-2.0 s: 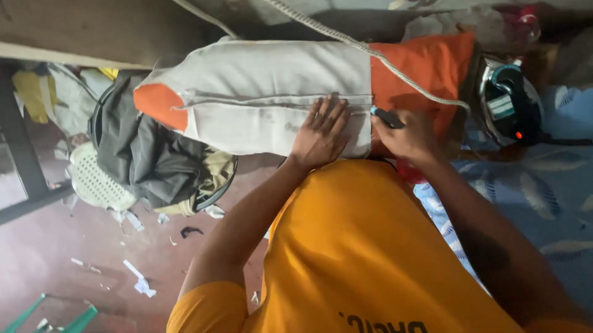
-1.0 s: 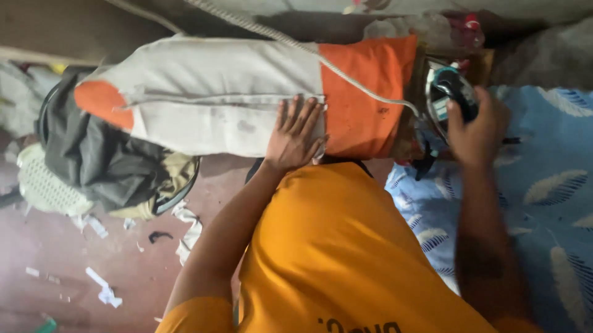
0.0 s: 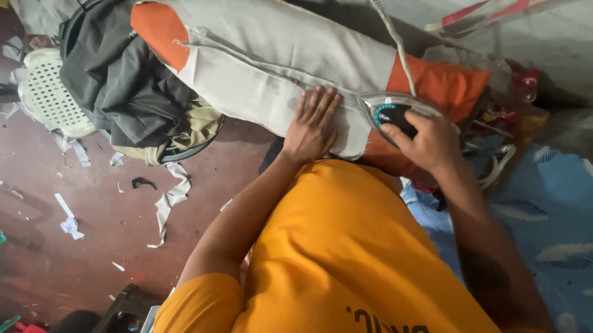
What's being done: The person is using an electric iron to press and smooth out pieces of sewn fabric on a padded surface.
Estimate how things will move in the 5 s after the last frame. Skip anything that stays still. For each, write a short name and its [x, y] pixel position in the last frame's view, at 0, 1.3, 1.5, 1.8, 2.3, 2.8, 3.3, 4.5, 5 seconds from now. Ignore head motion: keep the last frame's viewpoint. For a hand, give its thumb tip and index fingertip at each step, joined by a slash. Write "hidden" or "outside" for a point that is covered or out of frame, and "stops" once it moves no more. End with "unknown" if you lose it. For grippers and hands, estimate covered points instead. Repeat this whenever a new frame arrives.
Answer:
electric iron with black and teal handle: [400, 120] [549, 162] [524, 149] [439, 142] [403, 107] [412, 122] [412, 122] [329, 95] [286, 75]
left hand: [340, 128]/[340, 96] [307, 107]/[308, 84] [305, 104]/[306, 84] [303, 104]/[305, 84] [308, 109]/[311, 84] [312, 106]/[312, 83] [305, 111]/[311, 85] [268, 90]/[260, 63] [220, 58]/[187, 35]
right hand: [379, 124]/[406, 126] [551, 168]/[571, 177] [535, 162]/[555, 184] [433, 151]/[454, 153] [396, 96]/[409, 110] [485, 204]/[484, 206] [492, 173]/[487, 170] [320, 105]/[347, 107] [274, 82]/[299, 83]

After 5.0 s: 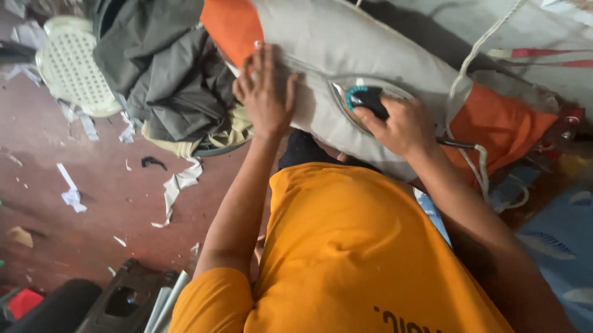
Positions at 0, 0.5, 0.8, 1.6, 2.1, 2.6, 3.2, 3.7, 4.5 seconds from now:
electric iron with black and teal handle: [371, 104] [488, 154] [571, 158] [561, 192] [569, 190] [578, 194] [536, 210] [413, 122] [343, 91]
light grey sewn fabric piece: [347, 69] [347, 69] [356, 85] [350, 83] [350, 83] [350, 83] [350, 83] [350, 83] [345, 65]
red spray bottle with black nozzle: [472, 218] [472, 218] [472, 218] [472, 218] [480, 202] [478, 212] [475, 226] hidden hidden
left hand: [296, 73]/[268, 45] [291, 60]/[266, 45] [288, 71]/[260, 64] [400, 180]/[421, 176] [480, 223]/[502, 212] [497, 240]/[505, 232] [457, 240]/[458, 223] [289, 76]/[260, 64] [276, 51]/[268, 60]
right hand: [358, 110]/[378, 110] [482, 161]/[501, 161] [568, 171]/[572, 166] [568, 202]/[575, 205] [561, 201]/[581, 208] [572, 207]/[592, 205] [532, 218]/[548, 227] [398, 129]/[422, 129] [332, 105]/[355, 100]

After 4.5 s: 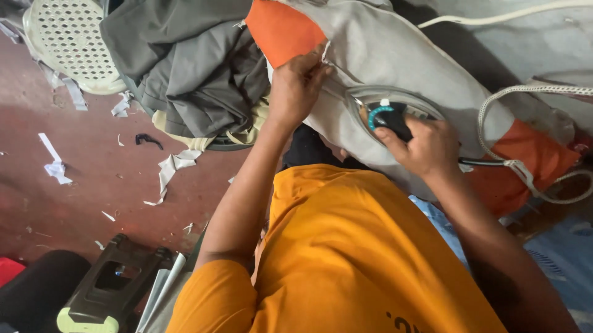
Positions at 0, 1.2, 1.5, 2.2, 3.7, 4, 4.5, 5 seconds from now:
electric iron with black and teal handle: [393, 117] [367, 98] [361, 91] [438, 143] [360, 90] [443, 138] [442, 138] [349, 75]
light grey sewn fabric piece: [389, 81] [405, 78] [426, 90] [395, 95] [411, 84] [396, 94] [392, 95] [403, 81]
left hand: [329, 67]/[318, 74] [309, 57]/[299, 59] [296, 44]/[285, 61] [331, 81]/[306, 89] [283, 57]/[281, 60] [326, 80]/[309, 75] [329, 72]/[315, 73] [260, 60]/[259, 59]
right hand: [380, 131]/[401, 124] [347, 100]/[380, 115] [326, 89]/[352, 101] [419, 153]/[435, 150] [329, 86]/[359, 102] [401, 137]/[421, 149] [424, 148]/[435, 146] [328, 77]/[359, 86]

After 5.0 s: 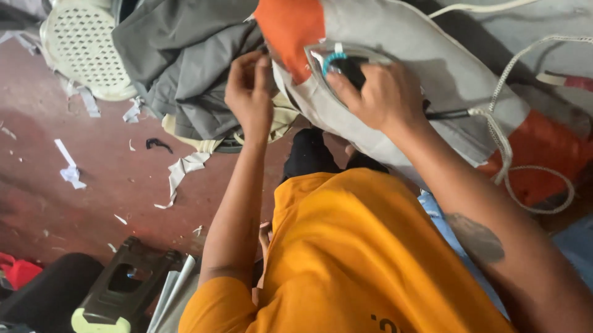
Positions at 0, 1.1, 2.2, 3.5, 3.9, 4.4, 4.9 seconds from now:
electric iron with black and teal handle: [352, 74] [578, 253] hidden [557, 216] stops
light grey sewn fabric piece: [408, 79] [367, 99] [361, 78] [278, 31] [331, 79] [332, 71] [325, 84]
left hand: [264, 62]/[264, 61] [257, 113]/[266, 98] [409, 92]/[400, 83] [184, 122]/[193, 128] [372, 161]/[368, 157] [312, 106]/[313, 103] [279, 117]/[263, 97]
right hand: [332, 77]/[364, 85] outside/[590, 243] [502, 171]/[531, 143] outside [428, 46]/[398, 8] [359, 56]/[355, 16] [334, 135]/[332, 98]

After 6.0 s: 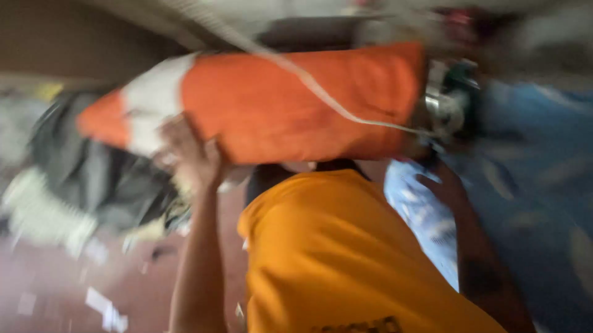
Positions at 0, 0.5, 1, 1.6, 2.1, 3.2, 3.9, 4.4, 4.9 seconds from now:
electric iron with black and teal handle: [452, 97] [452, 97] [452, 97] [452, 97] [452, 97] [452, 97] [351, 125] [260, 150] [194, 130]
light grey sewn fabric piece: [153, 102] [167, 104] [176, 109] [210, 98] [187, 96] [151, 106] [151, 106] [151, 106] [157, 112]
red spray bottle with black nozzle: [427, 157] [435, 172] [277, 183] [166, 167] [151, 165] [408, 156] [394, 169] hidden hidden
left hand: [213, 138]/[179, 119] [193, 148]/[181, 160] [214, 149]/[245, 163] [270, 174]/[276, 162] [271, 166]/[274, 154] [137, 144]/[131, 142] [165, 128]/[130, 124] [172, 152]/[178, 166] [149, 149]/[206, 157]
right hand: [417, 178]/[427, 162] [437, 169]/[439, 165] [280, 161]/[285, 145] [175, 140]/[195, 143] [149, 133]/[173, 136] [403, 160]/[435, 155] unknown

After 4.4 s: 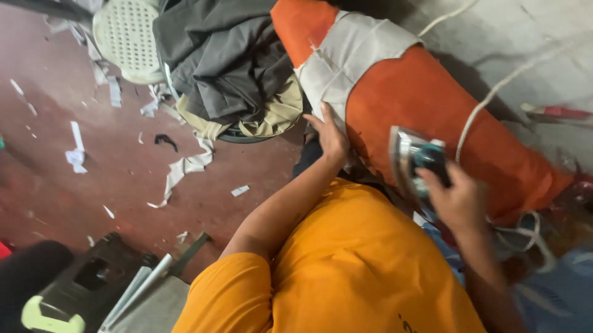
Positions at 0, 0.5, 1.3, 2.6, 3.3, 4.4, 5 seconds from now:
electric iron with black and teal handle: [422, 171] [381, 110] [332, 65] [317, 56] [354, 71] [315, 40] [465, 169]
left hand: [323, 104]/[303, 114] [317, 89]/[329, 125] [326, 94]/[347, 107] [296, 72]/[293, 79] [293, 68]/[290, 74] [308, 126]/[305, 117] [339, 101]/[320, 76]
right hand: [421, 173]/[441, 179] [380, 112]/[403, 121] [333, 65]/[356, 63] [315, 60]/[340, 56] [350, 66]/[362, 69] [304, 37]/[331, 46] [464, 151]/[483, 157]

